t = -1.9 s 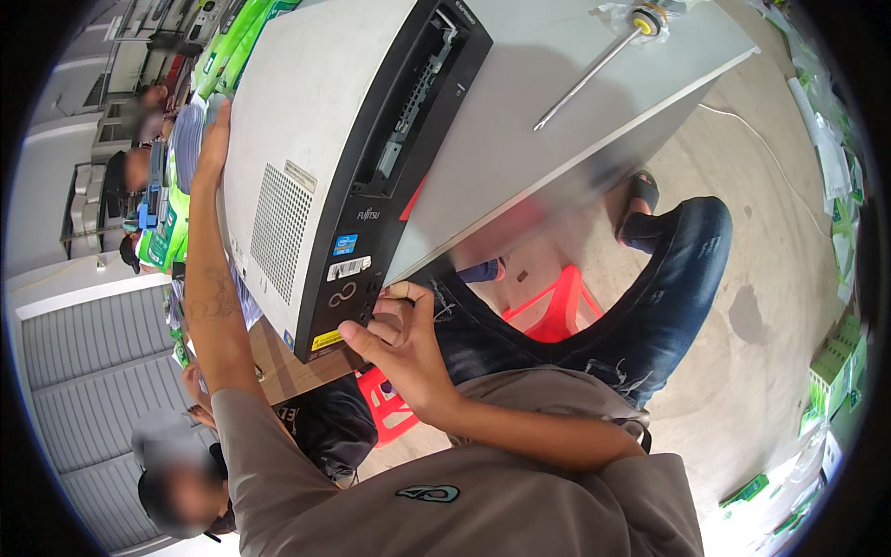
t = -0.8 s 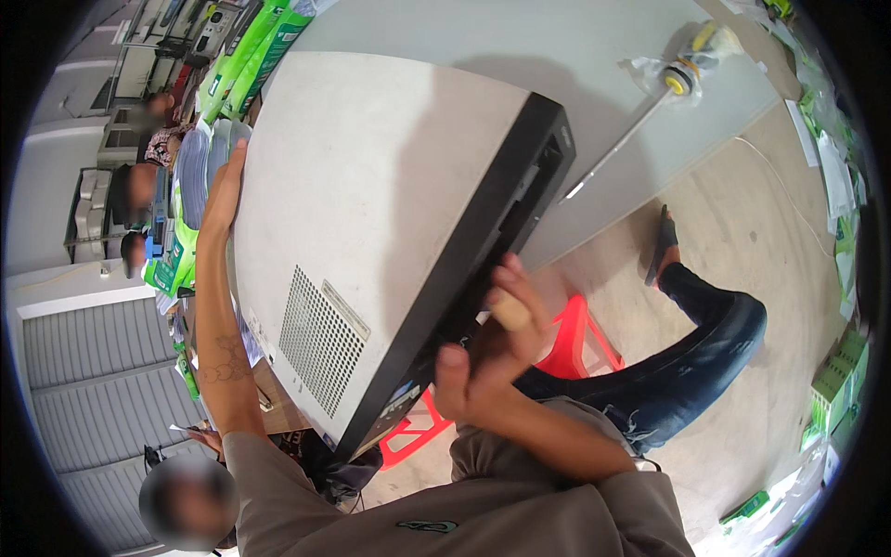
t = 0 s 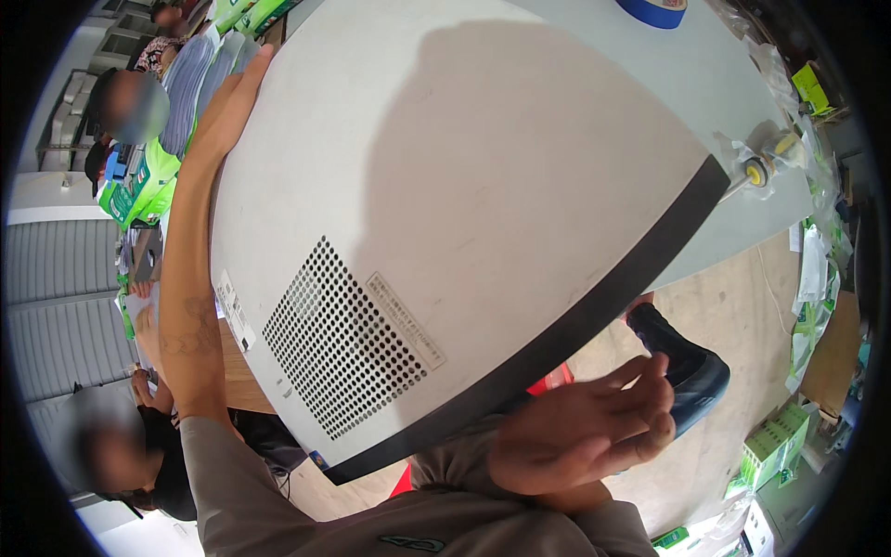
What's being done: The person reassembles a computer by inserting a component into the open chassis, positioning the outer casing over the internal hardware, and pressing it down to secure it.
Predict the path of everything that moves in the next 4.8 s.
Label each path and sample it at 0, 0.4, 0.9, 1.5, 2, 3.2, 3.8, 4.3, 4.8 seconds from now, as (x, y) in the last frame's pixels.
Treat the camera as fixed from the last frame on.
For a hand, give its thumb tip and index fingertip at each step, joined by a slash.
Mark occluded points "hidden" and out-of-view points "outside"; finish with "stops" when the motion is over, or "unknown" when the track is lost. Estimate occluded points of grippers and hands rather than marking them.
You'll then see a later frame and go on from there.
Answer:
white computer casing with black front panel: (439, 223) (430, 224) (454, 287) (467, 309) (468, 305) (445, 310) (405, 257) (439, 156) (355, 231)
metal computer chassis with internal hardware: hidden hidden (593, 258) (622, 274) hidden hidden hidden hidden hidden
left hand: (268, 46)/(264, 87) (263, 50)/(261, 73) (216, 368)/(201, 336) (239, 483)/(247, 405) (277, 445)/(297, 391) (275, 399)/(294, 337) (256, 368)/(271, 301) (212, 208)/(246, 172) (270, 332)/(255, 289)
right hand: (570, 423)/(652, 369) (690, 278)/(780, 239) (677, 222)/(653, 177) (690, 214)/(672, 169) (710, 238)/(692, 179) (692, 111)/(628, 57) (730, 97)/(687, 54) (473, 510)/(588, 429) (685, 199)/(698, 95)

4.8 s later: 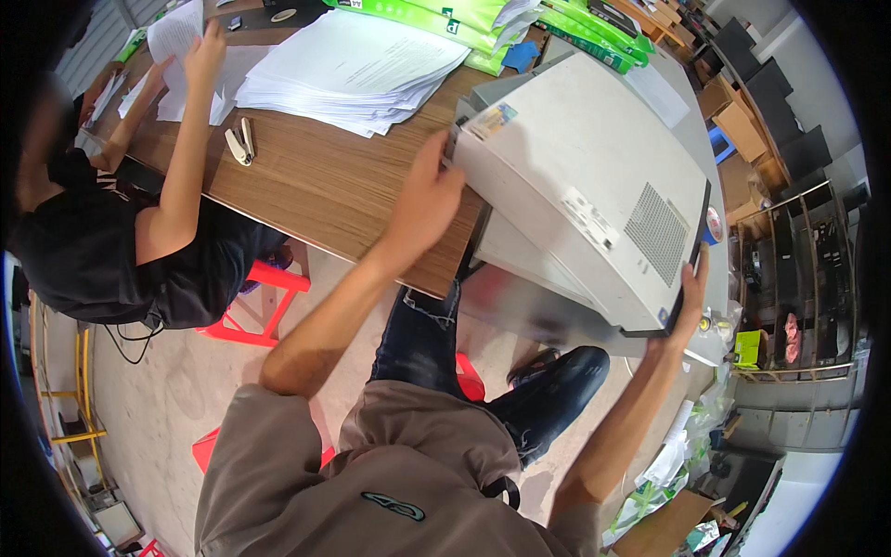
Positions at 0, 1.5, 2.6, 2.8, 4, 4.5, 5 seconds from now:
white computer casing with black front panel: (592, 181) (642, 181) (601, 165) (600, 162) (614, 165) (617, 163) (611, 180)
metal computer chassis with internal hardware: hidden (571, 203) (547, 159) (543, 158) (551, 217) (540, 181) (551, 246)
left hand: (459, 164)/(458, 134) (541, 310)/(521, 255) (492, 149)/(517, 137) (491, 145)/(520, 137) (542, 98)/(525, 91) (522, 52)/(527, 57) (500, 104)/(486, 94)
right hand: (688, 264)/(701, 247) (729, 274)/(714, 262) (731, 216)/(711, 197) (726, 217)/(707, 195) (722, 238)/(702, 226) (709, 185)/(696, 175) (690, 151)/(689, 153)

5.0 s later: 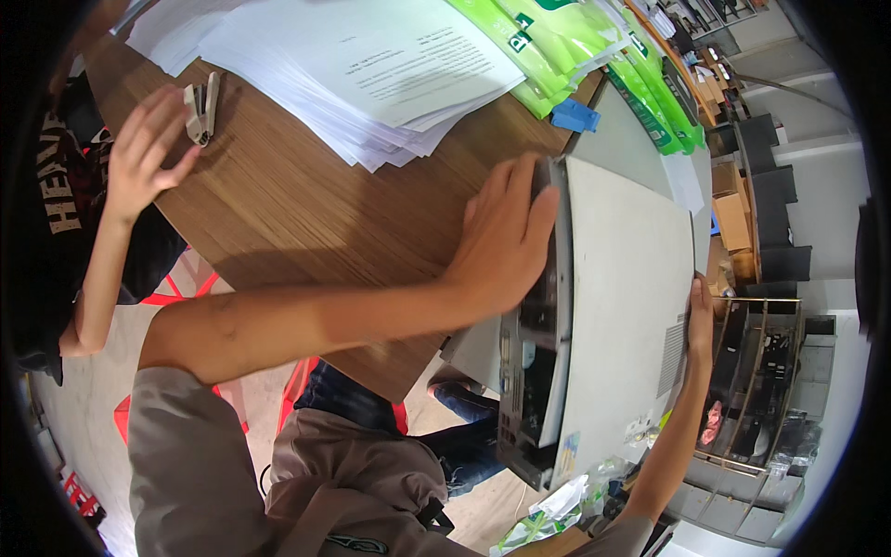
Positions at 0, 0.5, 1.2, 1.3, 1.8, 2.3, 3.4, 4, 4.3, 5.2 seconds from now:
white computer casing with black front panel: (620, 306) (589, 298) (586, 291) (588, 288) (587, 293) (582, 298) (578, 346) (670, 360) (686, 357) (701, 310)
metal computer chassis with internal hardware: (532, 362) (535, 416) (543, 429) (544, 423) (533, 406) (528, 411) (571, 339) stops
left hand: (552, 196)/(533, 159) (494, 417)/(450, 328) (479, 404)/(464, 315) (477, 401)/(459, 310) (461, 409)/(440, 303) (448, 374)/(443, 299) (456, 263)/(487, 209) (599, 149)/(604, 162) (644, 153)/(632, 158) (660, 115)/(652, 128)
right hand: (698, 278)/(693, 271) (679, 206)/(667, 198) (678, 190)/(667, 205) (678, 193)/(666, 210) (680, 194)/(659, 209) (680, 196)/(661, 211) (689, 402)/(704, 374) (701, 435)/(704, 397) (710, 429)/(708, 392) (731, 432)/(733, 387)

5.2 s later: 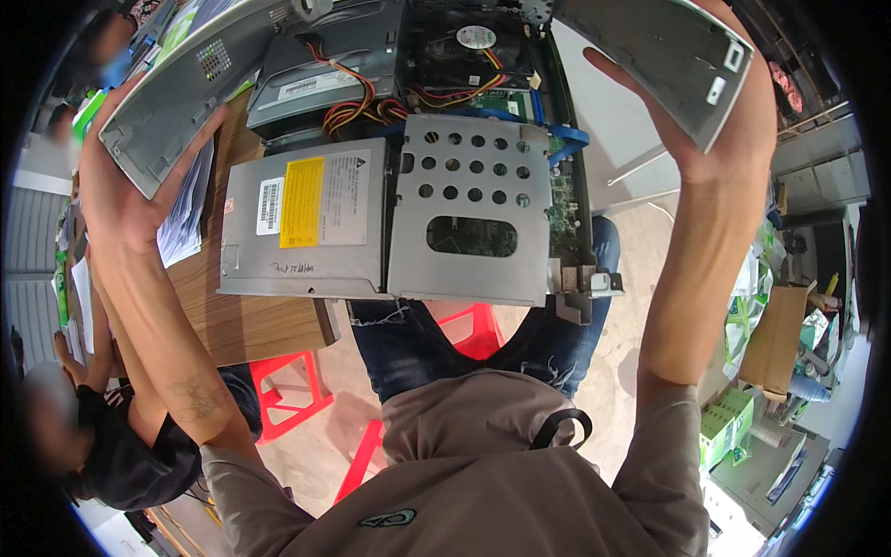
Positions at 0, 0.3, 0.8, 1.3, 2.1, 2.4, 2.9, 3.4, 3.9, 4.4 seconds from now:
white computer casing with black front panel: (237, 42) (209, 38) outside outside outside (229, 19) (432, 21) outside (357, 173) (431, 158)
left hand: (132, 94)/(168, 66) (104, 84)/(150, 56) (79, 104)/(127, 70) (67, 102)/(121, 51) (56, 134)/(121, 58) (78, 146)/(138, 74) (113, 156)/(152, 100) (82, 171)/(125, 107) (149, 216)/(181, 132) (197, 231)/(200, 158)
right hand: outside (762, 29)/outside (765, 11)/outside unknown

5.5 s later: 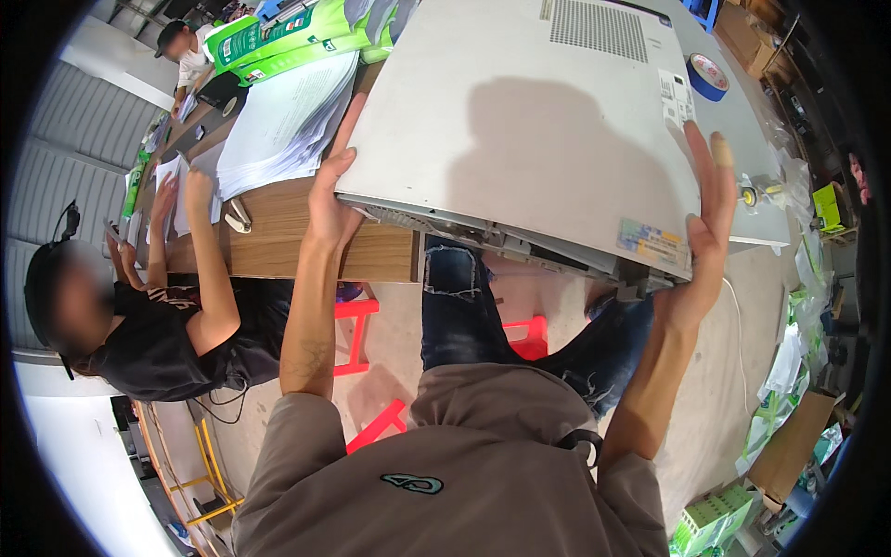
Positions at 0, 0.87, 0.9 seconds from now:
white computer casing with black front panel: (529, 111) (555, 111) (555, 111)
right hand: (706, 211)/(708, 131) (696, 231)/(706, 149) (696, 232)/(706, 150)

